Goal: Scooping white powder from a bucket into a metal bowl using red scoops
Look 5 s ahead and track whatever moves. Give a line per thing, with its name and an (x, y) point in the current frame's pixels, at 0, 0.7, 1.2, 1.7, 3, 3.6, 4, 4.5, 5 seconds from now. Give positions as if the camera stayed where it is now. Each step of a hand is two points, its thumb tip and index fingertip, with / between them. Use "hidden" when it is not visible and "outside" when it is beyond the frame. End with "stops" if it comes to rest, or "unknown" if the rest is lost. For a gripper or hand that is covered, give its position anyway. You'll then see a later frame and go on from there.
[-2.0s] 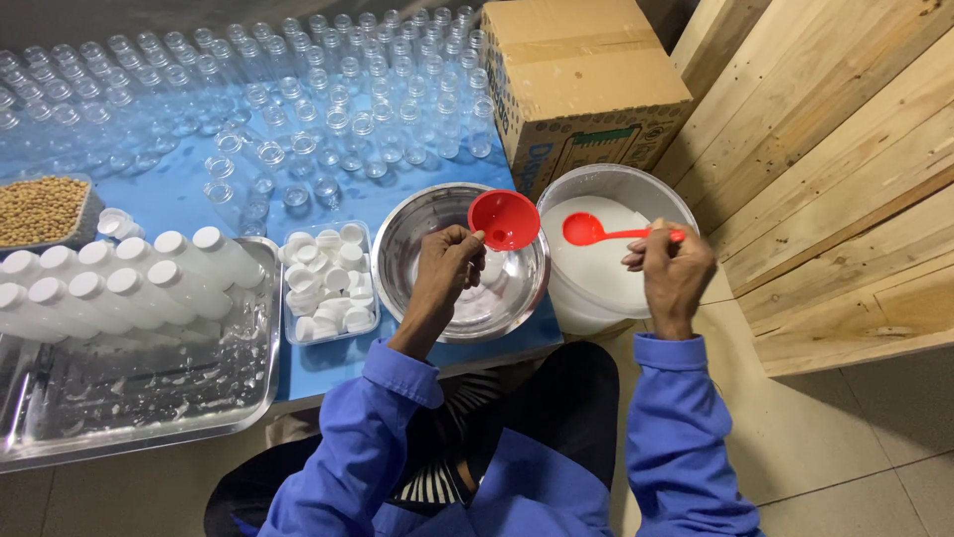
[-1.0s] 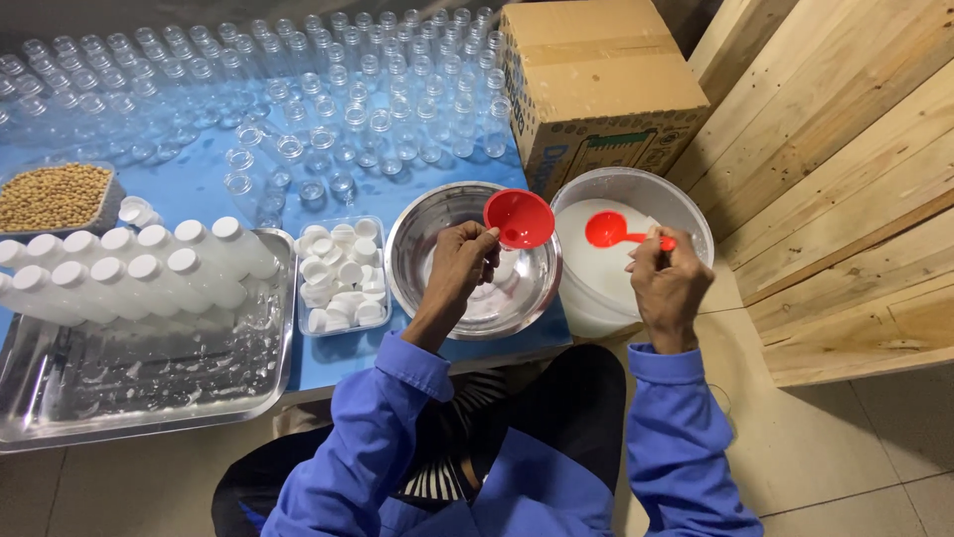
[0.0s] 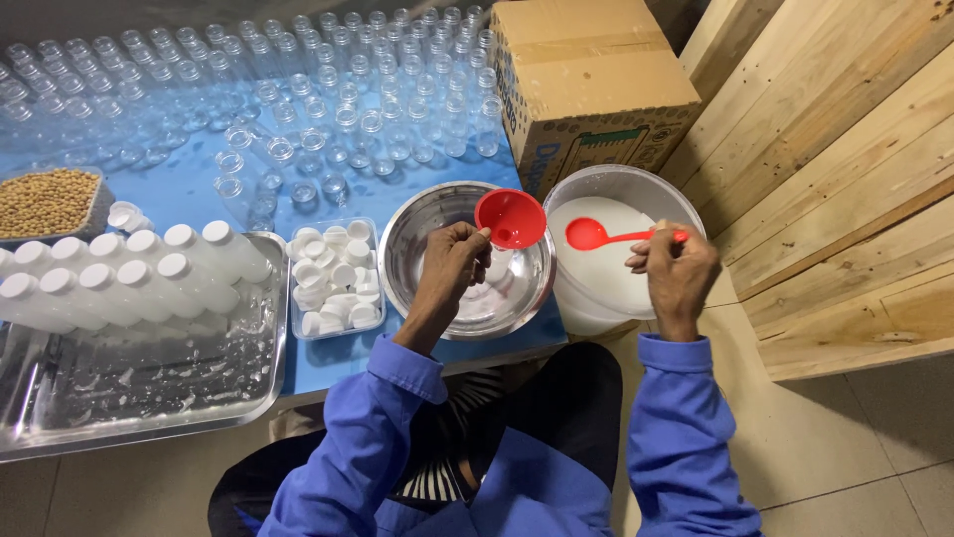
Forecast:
red long-handled scoop: (608, 236) (570, 200) (596, 253) (592, 255) (597, 247) (594, 256) (615, 215) (576, 201) (595, 258)
right hand: (660, 229)/(647, 234) (597, 223)/(594, 214) (617, 243)/(615, 247) (624, 245)/(617, 249) (620, 241)/(618, 245) (623, 245)/(617, 248) (686, 211)/(668, 216) (609, 229)/(604, 222) (619, 249)/(616, 253)

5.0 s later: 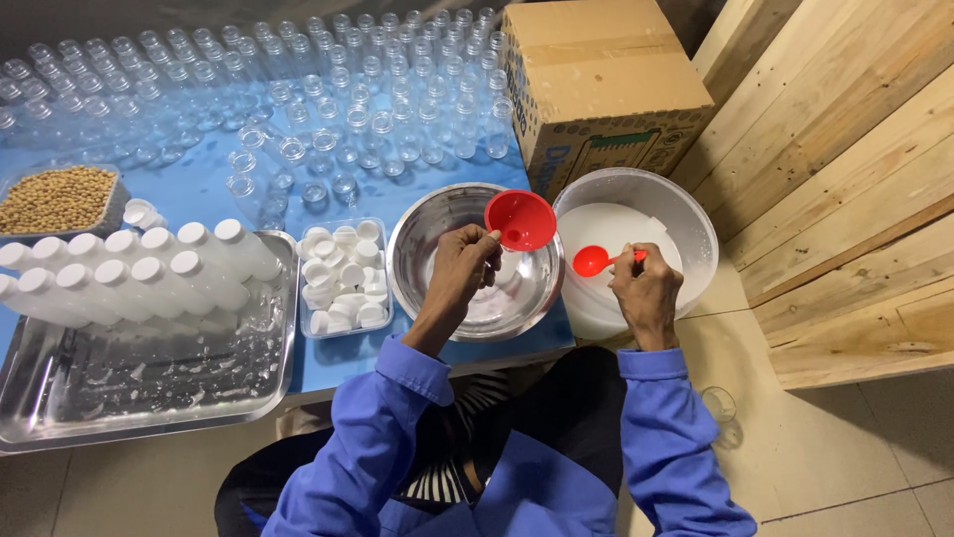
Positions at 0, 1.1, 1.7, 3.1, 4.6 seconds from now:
red long-handled scoop: (605, 261) (568, 213) (606, 260) (617, 219) (576, 208)
right hand: (629, 252)/(626, 256) (602, 233)/(599, 228) (629, 251)/(625, 256) (655, 236)/(647, 232) (604, 236)/(602, 225)

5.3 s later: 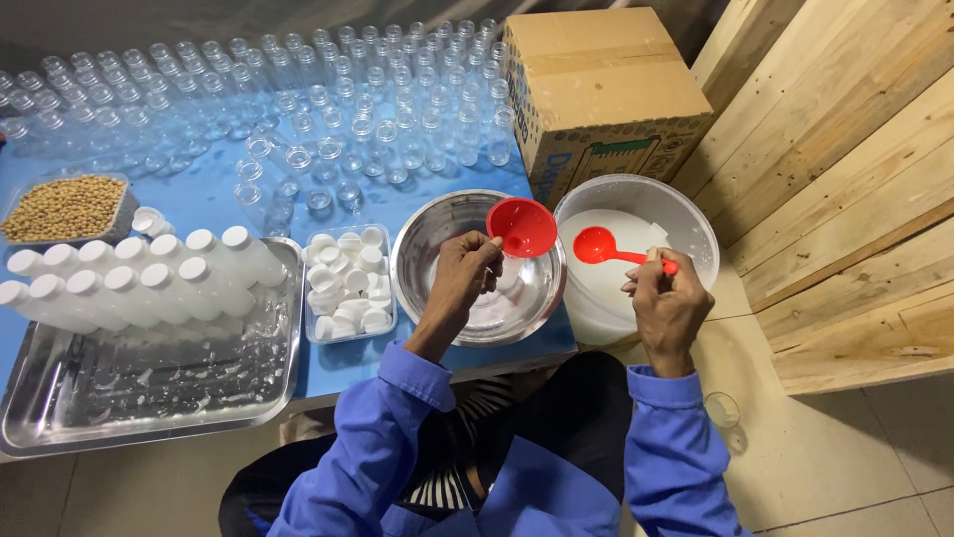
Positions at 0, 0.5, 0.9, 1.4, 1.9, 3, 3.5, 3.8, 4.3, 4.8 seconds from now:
red funnel: (522, 228) (521, 236) (524, 237) (526, 237) (531, 234) (455, 318) (455, 310) (443, 302) (446, 295) (446, 295)
red long-handled scoop: (614, 252) (572, 248) (566, 247) (568, 245) (571, 245) (495, 315) (492, 311) (490, 306) (480, 307) (473, 308)
left hand: (501, 238)/(501, 258) (505, 239)/(506, 258) (504, 237)/(508, 256) (503, 238)/(509, 258) (510, 235)/(515, 257) (448, 305)/(442, 309) (454, 305)/(442, 304) (410, 303)/(404, 289) (372, 272)/(369, 255) (376, 258)/(355, 240)
right hand: (655, 256)/(647, 257) (600, 293)/(601, 279) (590, 290)/(588, 276) (601, 286)/(595, 271) (604, 285)/(599, 272) (539, 321)/(543, 314) (531, 313)/(536, 307) (521, 307)/(533, 302) (508, 297)/(517, 295) (493, 298)/(495, 299)

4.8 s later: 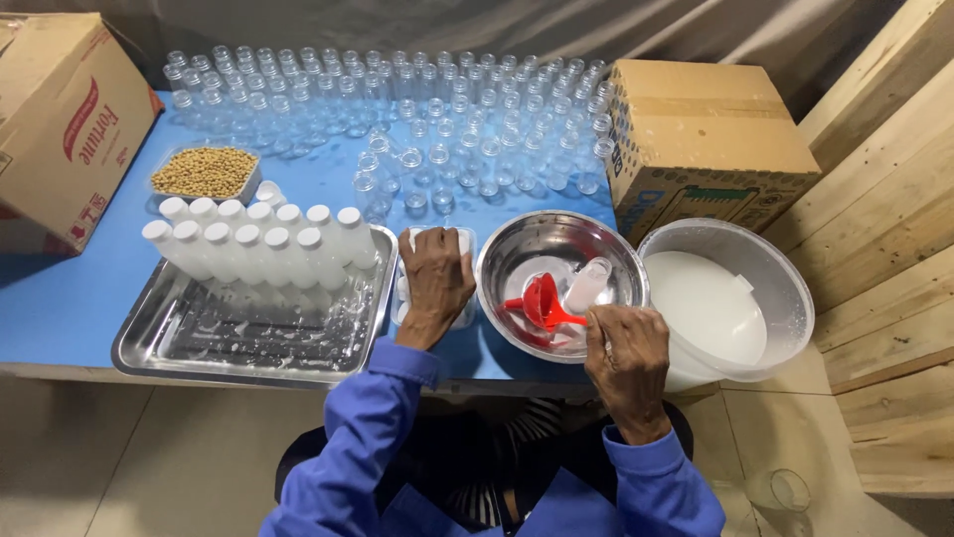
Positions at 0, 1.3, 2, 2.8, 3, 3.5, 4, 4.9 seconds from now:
red long-handled scoop: (566, 316) (609, 330) stops
white bottle cap: hidden hidden (623, 260) (606, 270) stops
left hand: (467, 258)/(452, 238) (610, 273)/(602, 243) (605, 295)/(584, 252) (604, 295)/(600, 268) stops
right hand: (586, 311)/(588, 313) (602, 277)/(599, 260) (616, 276)/(614, 244) (603, 277)/(593, 255) (605, 277)/(599, 256) (599, 273)/(606, 261) (601, 275)/(600, 256) (596, 272)/(607, 259)

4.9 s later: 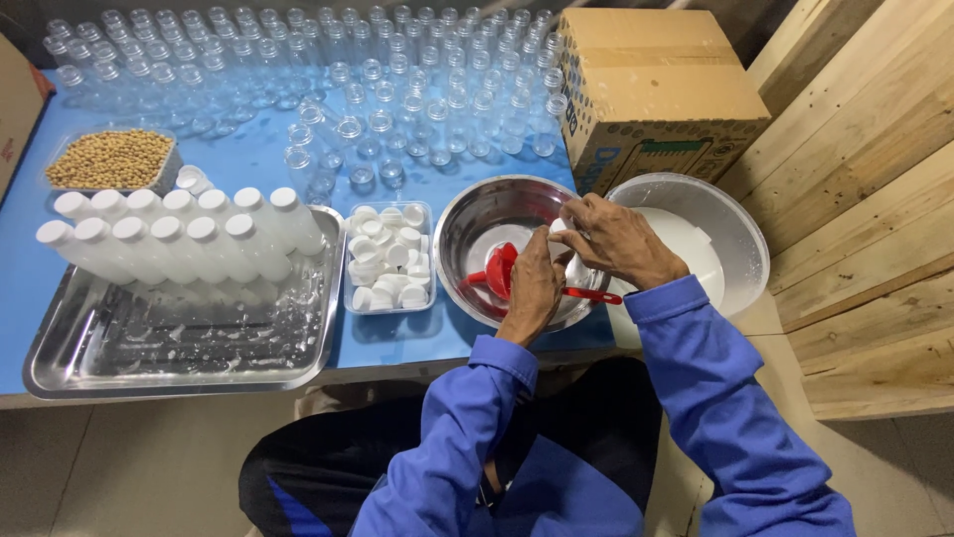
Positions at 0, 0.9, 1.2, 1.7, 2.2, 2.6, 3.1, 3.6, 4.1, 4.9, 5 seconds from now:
small plastic bottle: (559, 251) (558, 252) (554, 254) (552, 250) (551, 250) (552, 250) (555, 249) (554, 246) (559, 244) (375, 236) (314, 241)
white bottle cap: (560, 228) (555, 232) (553, 232) (552, 226) (551, 228) (551, 230) (553, 231) (553, 226) (553, 223) (378, 208) (313, 212)
left hand: (563, 260)/(554, 235) (559, 262)/(552, 231) (557, 264)/(550, 233) (554, 261)/(550, 230) (555, 263)/(548, 231) (558, 259)/(549, 230) (554, 261)/(550, 233) (554, 261)/(549, 230) (556, 261)/(551, 233) (403, 230)/(368, 203) (338, 230)/(300, 213)
right hand: (554, 234)/(564, 219) (564, 235)/(568, 225) (566, 237)/(567, 228) (556, 236)/(562, 226) (563, 235)/(563, 226) (564, 238)/(563, 224) (569, 238)/(568, 230) (552, 234)/(565, 232) (545, 229)/(558, 224) (385, 219)/(385, 186) (358, 227)/(363, 210)

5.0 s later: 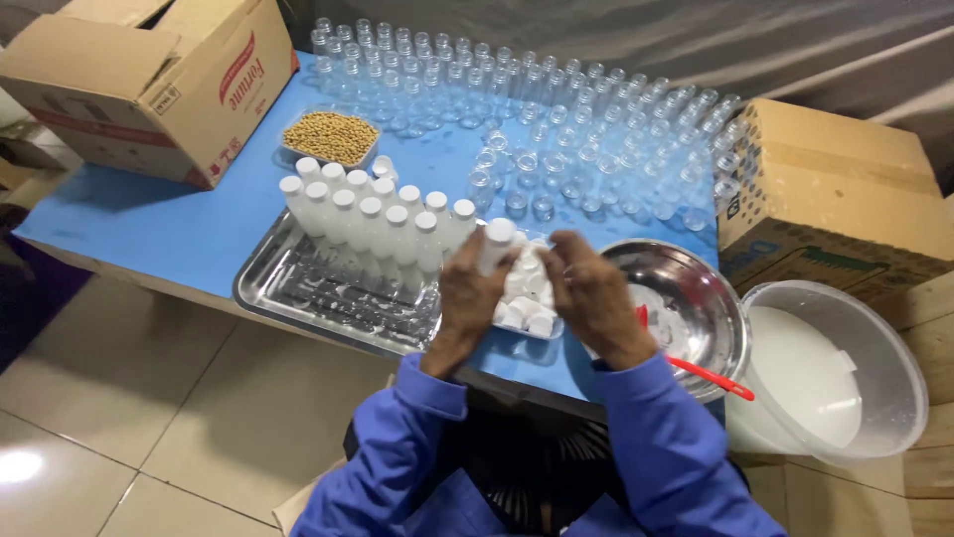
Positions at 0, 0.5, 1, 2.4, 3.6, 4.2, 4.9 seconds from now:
red funnel: (641, 318) (641, 318) (641, 318) (641, 318) (646, 337) (658, 332) (665, 334)
red long-handled scoop: (686, 367) (686, 367) (686, 367) (686, 367) (670, 356) (695, 329) (712, 333)
small plastic bottle: (493, 254) (447, 253) (452, 261) (442, 248) stops
white bottle cap: (501, 230) (452, 234) (453, 242) (446, 228) stops
left hand: (520, 252)/(492, 227) (471, 250)/(448, 231) (466, 264)/(443, 243) (463, 263)/(453, 265) (656, 319)/(640, 316) (655, 316)/(637, 324) (665, 328)/(651, 336)
right hand: (542, 256)/(549, 242) (439, 319)/(447, 303) (443, 315)/(448, 288) (456, 305)/(461, 273) (684, 360)/(704, 366) (707, 360)/(731, 367) (728, 374)/(733, 365)

